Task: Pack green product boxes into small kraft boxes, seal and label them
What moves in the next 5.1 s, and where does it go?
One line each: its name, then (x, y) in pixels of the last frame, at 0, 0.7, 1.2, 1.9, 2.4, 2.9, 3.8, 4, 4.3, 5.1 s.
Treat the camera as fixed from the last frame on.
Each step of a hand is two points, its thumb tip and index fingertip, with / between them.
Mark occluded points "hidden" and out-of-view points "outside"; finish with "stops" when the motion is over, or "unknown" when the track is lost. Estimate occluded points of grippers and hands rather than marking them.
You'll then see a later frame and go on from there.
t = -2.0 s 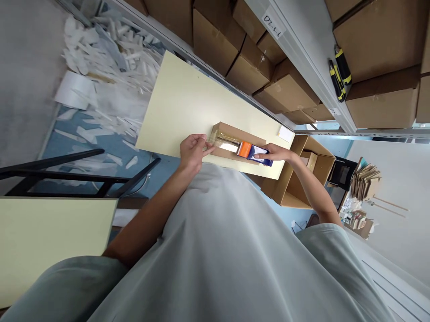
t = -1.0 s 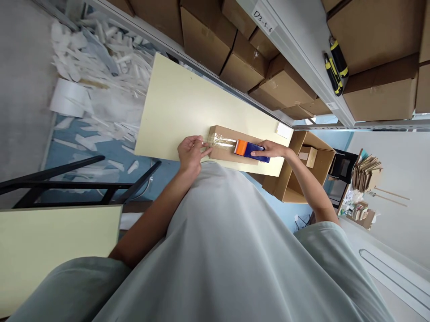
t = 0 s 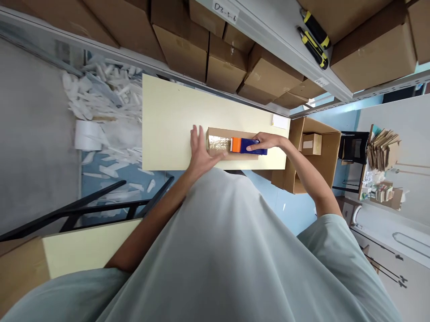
orange and blue tape dispenser: (248, 146) (260, 146) (283, 146) (262, 148) (270, 146) (278, 46) outside stops
left hand: (225, 151)/(205, 128) (236, 154)/(217, 129) (239, 152)/(214, 128) (237, 155)/(215, 129) (247, 152)/(236, 130) (266, 94)/(283, 53) (225, 130)/(204, 116) (230, 139)/(200, 126) (226, 138)/(213, 131) (210, 139)/(210, 131)
right hand: (246, 154)/(255, 151) (257, 153)/(265, 152) (282, 152)/(289, 150) (262, 151)/(265, 152) (270, 149)/(272, 149) (276, 73)/(275, 60) (239, 129)/(245, 113) (231, 143)/(246, 129) (250, 135)/(260, 131) (255, 140)/(256, 140)

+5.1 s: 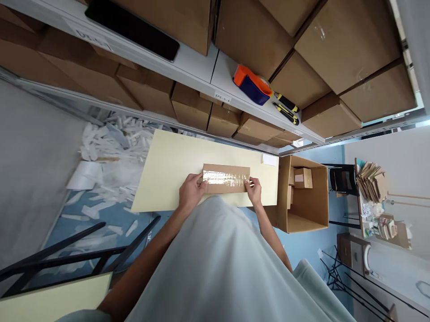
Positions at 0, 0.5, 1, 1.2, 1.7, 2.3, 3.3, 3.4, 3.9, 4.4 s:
small kraft box with white label: (226, 179) (219, 169) (216, 172) stops
orange and blue tape dispenser: (253, 86) (253, 86) (253, 86) (250, 87) (246, 86) (243, 166) (248, 190) (254, 189) (252, 200) (254, 200)
left hand: (204, 181)/(205, 174) (188, 179)/(192, 175) (204, 152)/(205, 142) (246, 112)/(250, 100) (242, 118)/(248, 107) (237, 180)/(233, 176) (254, 183)/(252, 180) (261, 184)/(258, 185) (248, 194)/(248, 195) (231, 206)/(230, 209)
right hand: (246, 179)/(248, 179) (235, 190)/(236, 190) (253, 153)/(251, 149) (257, 100)/(257, 92) (253, 97)/(256, 89) (243, 177)/(238, 169) (248, 205)/(247, 197) (254, 203)/(253, 197) (254, 209)/(254, 202) (256, 207)/(259, 200)

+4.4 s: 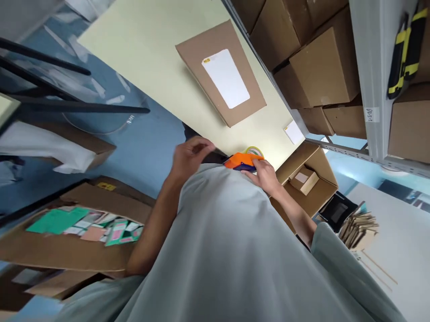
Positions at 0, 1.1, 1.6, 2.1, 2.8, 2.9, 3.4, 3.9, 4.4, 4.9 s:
small kraft box with white label: (222, 75) (222, 75) (226, 75) (231, 88) (235, 93) (237, 95) (234, 110) (221, 104) (228, 111) (232, 109)
orange and blue tape dispenser: (245, 162) (257, 148) (253, 154) (225, 146) (251, 162) (259, 163) (241, 147) (234, 151) (238, 156) (261, 147)
left hand: (212, 142)/(209, 146) (217, 110)/(206, 99) (239, 112)/(221, 98) (228, 108)/(214, 71) (241, 117)/(233, 81) (244, 119)/(237, 83) (225, 142)/(229, 107) (256, 102)/(241, 83) (248, 118)/(244, 94) (245, 131)/(251, 108)
right hand: (241, 171)/(249, 167) (251, 155)/(259, 149) (248, 159)/(253, 158) (231, 152)/(225, 146) (251, 167)/(248, 164) (257, 168)/(255, 167) (247, 156)/(239, 150) (237, 159)/(231, 152) (244, 164)/(236, 160) (262, 155)/(259, 152)

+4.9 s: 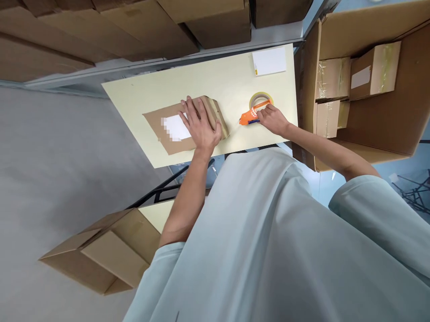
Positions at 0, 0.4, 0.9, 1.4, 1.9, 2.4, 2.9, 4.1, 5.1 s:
small kraft box with white label: (186, 124) (185, 122) (184, 124) (186, 124) (183, 124) (171, 134) (177, 141) (186, 120) (186, 122)
orange and blue tape dispenser: (256, 110) (241, 133) (242, 136) (254, 103) (235, 103) (200, 56) hidden hidden hidden
left hand: (221, 121)/(201, 98) (222, 133)/(216, 119) (223, 125)/(220, 125) (223, 125)/(222, 124) (225, 126)/(224, 124) (209, 118)/(207, 106) unknown
right hand: (260, 117)/(259, 116) (249, 136)/(240, 133) (250, 138)/(241, 135) (254, 109)/(255, 106) (240, 115)/(237, 110) (194, 71)/(204, 55) unknown

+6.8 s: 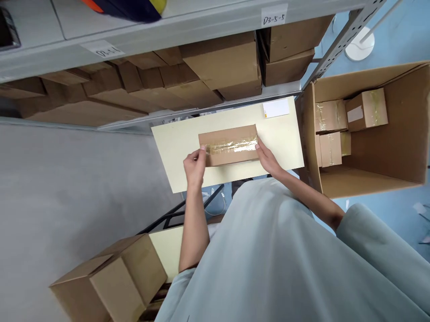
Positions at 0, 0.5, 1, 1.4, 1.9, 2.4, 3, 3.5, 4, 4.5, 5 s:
small kraft box with white label: (229, 146) (240, 143) (242, 145) (245, 149) (240, 147) stops
white shipping label sheet: (276, 108) (276, 108) (276, 108) (276, 108) (276, 108) (276, 108) (276, 108) (269, 110) (284, 107) (289, 111) (293, 122)
left hand: (203, 146)/(207, 152) (237, 153)/(224, 151) (228, 151)/(228, 153) (241, 166)/(225, 151) (218, 153)/(217, 152) (233, 134)/(228, 125) (254, 134)/(255, 126) (267, 119)/(269, 109) (277, 121)/(279, 110) (278, 123)/(280, 111) (286, 134)/(292, 109)
right hand: (254, 143)/(251, 136) (255, 136)/(265, 130) (259, 137)/(262, 129) (261, 160)/(261, 132) (258, 139)/(256, 137) (267, 116)/(265, 111) (268, 121)/(262, 120) (278, 104)/(276, 102) (301, 103)/(296, 97) (303, 113)/(299, 108) (295, 137)/(298, 119)

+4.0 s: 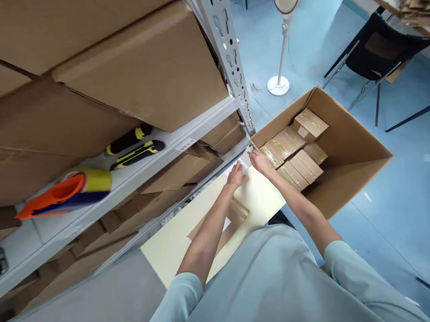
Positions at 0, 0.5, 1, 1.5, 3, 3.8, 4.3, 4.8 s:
white shipping label sheet: (245, 162) (250, 161) (252, 178) (214, 250) (208, 302) (207, 313) (206, 302) (211, 292)
left hand: (245, 175)/(243, 165) (247, 176)/(244, 165) (252, 190)/(243, 171) (202, 268)/(212, 256) outside/(208, 308) outside/(208, 316) outside/(206, 310) (215, 309)/(210, 293)
right hand: (251, 157)/(246, 153) (258, 161)/(254, 158) (256, 193)/(250, 178) (206, 249)/(229, 234) outside/(219, 307) outside outside/(212, 321) (204, 315)/(214, 303)

